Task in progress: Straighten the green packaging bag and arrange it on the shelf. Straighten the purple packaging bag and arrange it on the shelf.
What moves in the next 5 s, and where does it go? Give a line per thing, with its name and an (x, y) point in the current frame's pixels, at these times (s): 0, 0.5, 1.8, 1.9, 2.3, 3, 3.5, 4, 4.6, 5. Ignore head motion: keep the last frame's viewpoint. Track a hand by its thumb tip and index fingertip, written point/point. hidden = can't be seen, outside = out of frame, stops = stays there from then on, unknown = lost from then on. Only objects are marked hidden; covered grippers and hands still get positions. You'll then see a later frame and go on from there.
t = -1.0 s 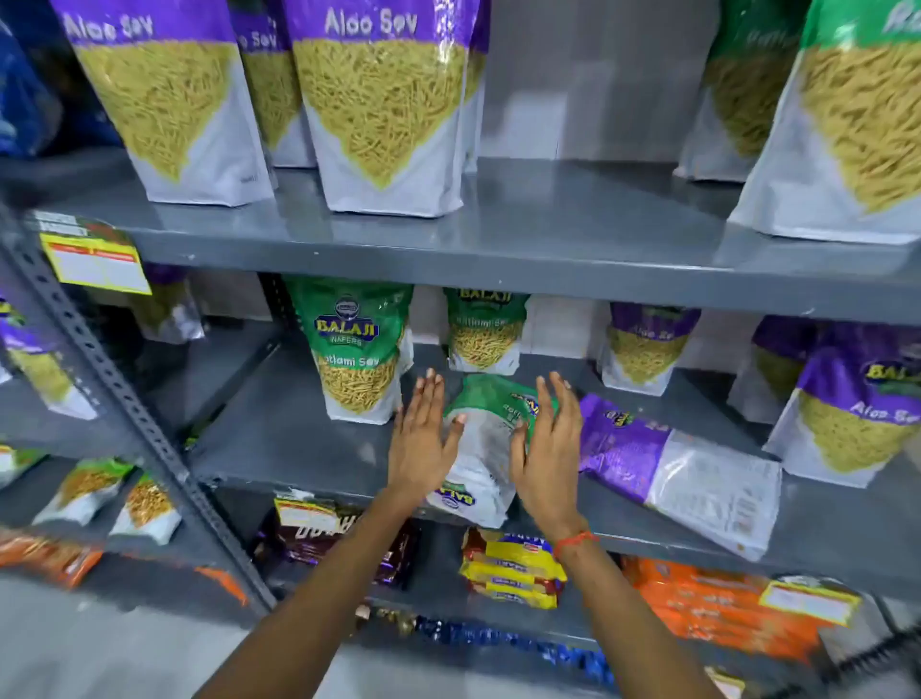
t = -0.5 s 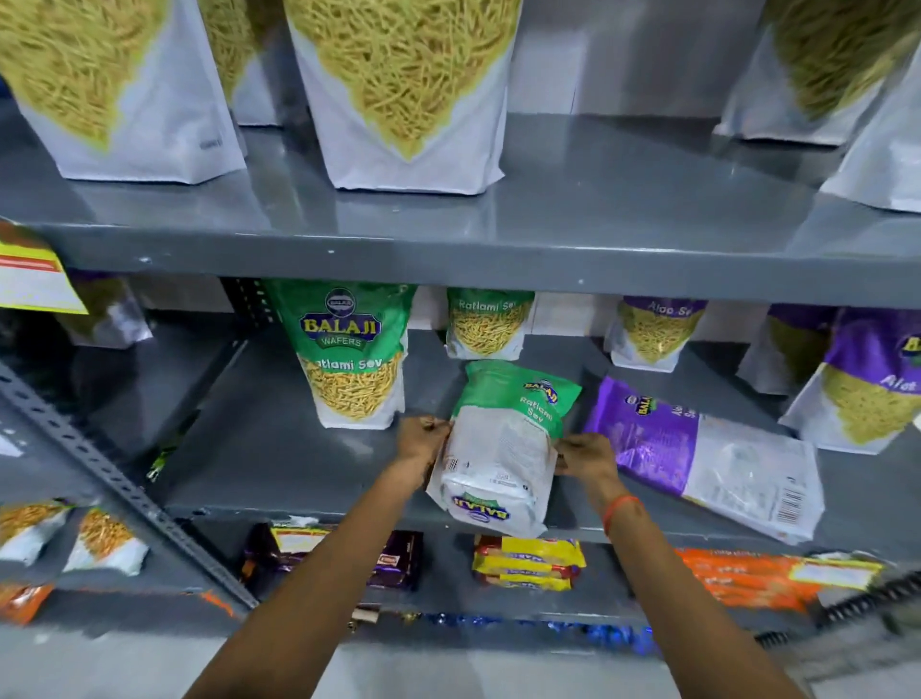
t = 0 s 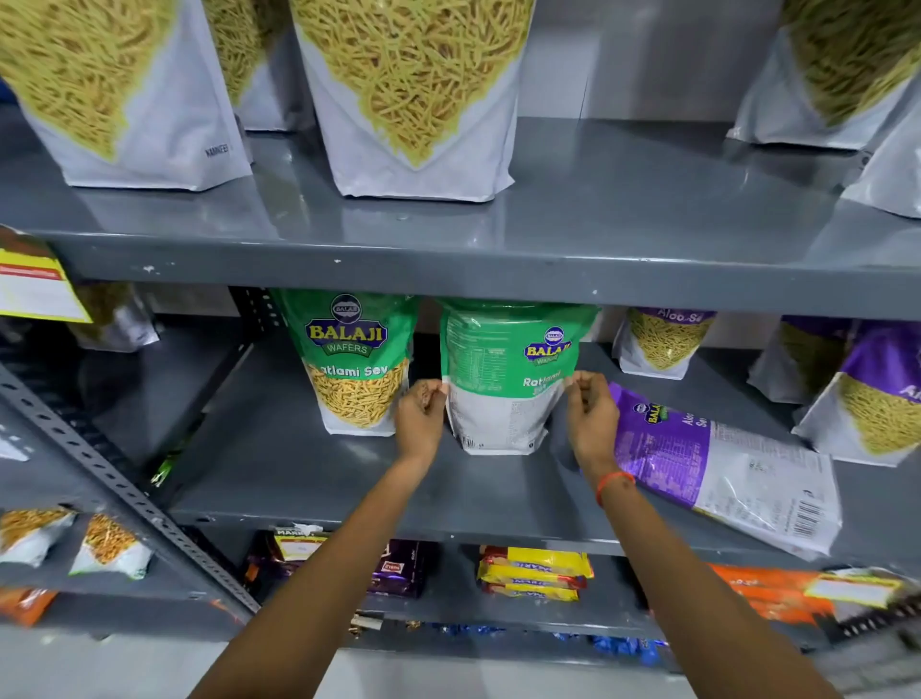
purple Balaji Aloo Sev bag: (722, 467) (722, 467) (722, 467) (722, 467) (695, 463) (715, 383) (735, 381) (713, 388) (739, 375) (739, 375)
left hand: (442, 395)/(441, 392) (532, 475)/(479, 418) (476, 437)/(442, 420) (506, 454)/(462, 442) (678, 496)/(666, 497) (693, 413)/(711, 416) (752, 457)/(720, 433) (735, 440)/(676, 408) (730, 423)/(690, 372) (867, 444)/(798, 380)
right hand: (575, 389)/(570, 385) (562, 439)/(548, 414) (545, 423)/(558, 387) (561, 426)/(563, 391) (696, 425)/(696, 423) (778, 370)/(764, 377) (775, 428)/(752, 415) (765, 444)/(758, 425) (779, 427)/(800, 394) (920, 458)/outside

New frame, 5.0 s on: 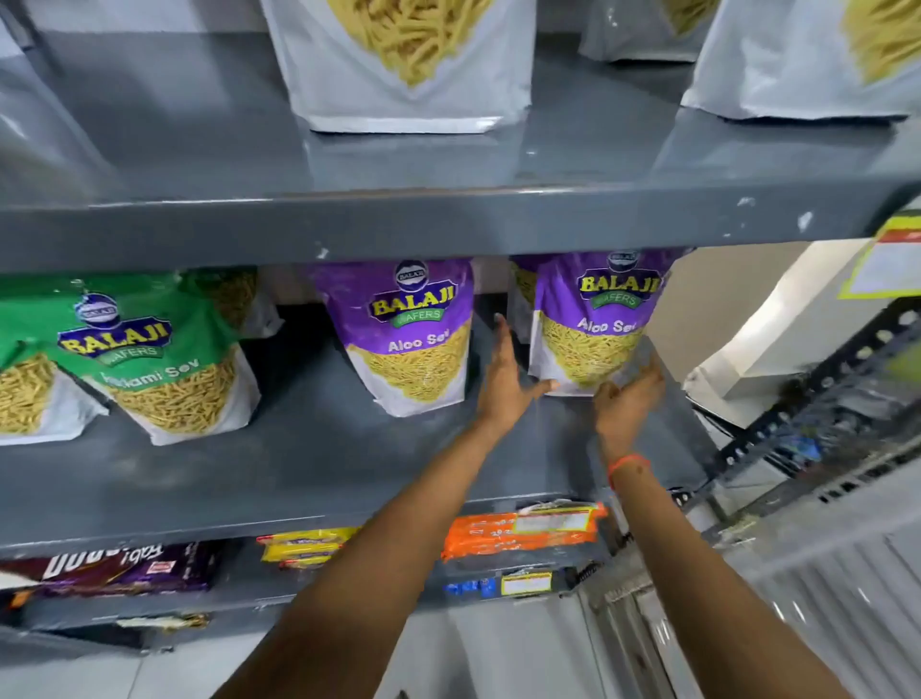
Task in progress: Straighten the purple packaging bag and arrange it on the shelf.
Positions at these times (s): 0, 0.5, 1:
second purple Balaji Aloo Sev bag: (596, 320) (594, 318) (645, 374)
left hand: (554, 380)/(503, 322) (564, 400)/(545, 376) (605, 475)/(583, 439)
right hand: (610, 387)/(648, 359) (604, 384)/(615, 358) (653, 459)/(672, 414)

